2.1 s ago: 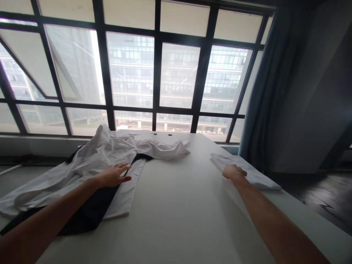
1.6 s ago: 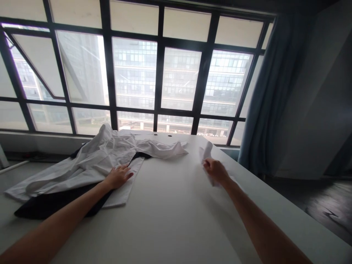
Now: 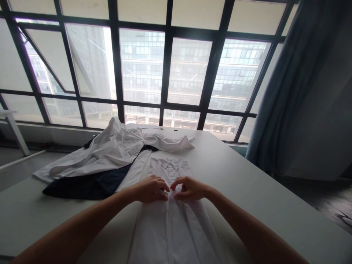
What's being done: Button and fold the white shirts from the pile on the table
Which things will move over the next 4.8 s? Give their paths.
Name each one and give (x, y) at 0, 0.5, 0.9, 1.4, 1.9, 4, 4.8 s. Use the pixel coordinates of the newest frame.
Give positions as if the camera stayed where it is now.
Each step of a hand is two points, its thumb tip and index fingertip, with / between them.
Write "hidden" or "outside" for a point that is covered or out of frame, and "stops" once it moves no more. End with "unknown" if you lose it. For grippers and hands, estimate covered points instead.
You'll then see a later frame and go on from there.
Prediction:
white button-up shirt: (171, 214) (172, 211) (172, 213) (168, 211) (171, 211) (172, 222) (171, 222)
left hand: (168, 200)/(169, 194) (152, 187)/(153, 180) (164, 195)/(161, 195) (164, 189)/(158, 189) (96, 133)/(107, 138) (168, 190)/(174, 195) (153, 177)/(158, 164)
right hand: (175, 198)/(171, 191) (195, 182)/(190, 184) (185, 198)/(184, 197) (183, 192)/(182, 189) (226, 159)/(228, 153) (179, 167)/(180, 173) (190, 173)/(184, 166)

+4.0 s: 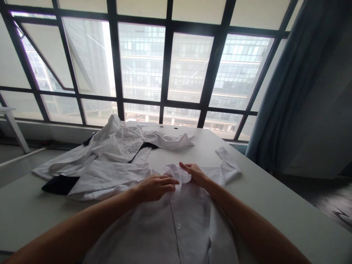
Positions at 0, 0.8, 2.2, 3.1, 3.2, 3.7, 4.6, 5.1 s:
left hand: (168, 187)/(173, 192) (153, 174)/(158, 161) (162, 175)/(163, 164) (168, 176)/(166, 177) (169, 179)/(167, 179) (167, 182)/(167, 184) (169, 182)/(168, 180) (166, 179)/(167, 182)
right hand: (179, 164)/(179, 170) (190, 170)/(184, 163) (175, 172)/(177, 174) (172, 176)/(174, 180) (171, 175)/(174, 179) (177, 183)/(178, 186) (173, 179)/(173, 182) (173, 179)/(173, 182)

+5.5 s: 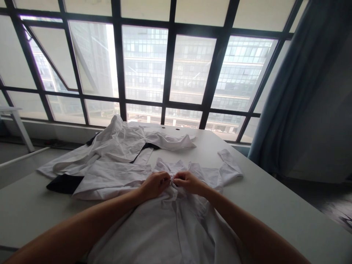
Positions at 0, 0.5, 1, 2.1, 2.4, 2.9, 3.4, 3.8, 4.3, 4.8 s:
white button-up shirt: (171, 220) (171, 216) (174, 215) (177, 216) (161, 209) (109, 144) (108, 157) (101, 155) (104, 154) (104, 154)
left hand: (169, 181)/(169, 184) (155, 167)/(152, 168) (144, 173)/(146, 171) (152, 195)/(155, 191) unknown
right hand: (174, 182)/(174, 185) (194, 171)/(196, 169) unknown

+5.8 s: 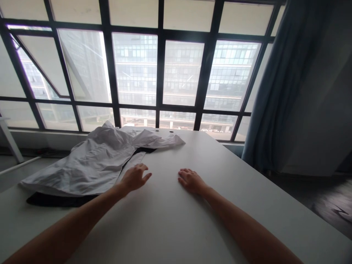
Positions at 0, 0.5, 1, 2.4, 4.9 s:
white button-up shirt: (93, 163) (93, 163) (93, 163) (91, 159) (140, 198)
left hand: (149, 173)/(147, 169) (158, 180)/(160, 175) (158, 181)/(159, 175) (121, 155)/(120, 157) (119, 164)/(118, 161)
right hand: (179, 179)/(178, 174) (179, 179)/(178, 174) (179, 179)/(178, 174) (182, 181)/(180, 182) (213, 179)/(210, 174)

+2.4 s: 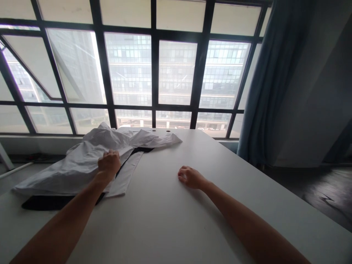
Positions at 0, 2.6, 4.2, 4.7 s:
white button-up shirt: (88, 161) (139, 198) (173, 211) (164, 192)
left hand: (119, 156)/(118, 157) (117, 164)/(116, 162) (152, 200)/(149, 197) (141, 149)/(142, 148)
right hand: (181, 177)/(178, 179) (210, 174)/(207, 170) unknown

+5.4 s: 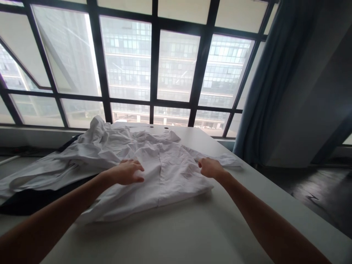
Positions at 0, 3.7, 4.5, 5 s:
white button-up shirt: (157, 176) (162, 185) (163, 198) (164, 191)
right hand: (202, 171)/(199, 169) (236, 149)/(227, 167) (194, 199)/(189, 193) (200, 214)/(192, 215)

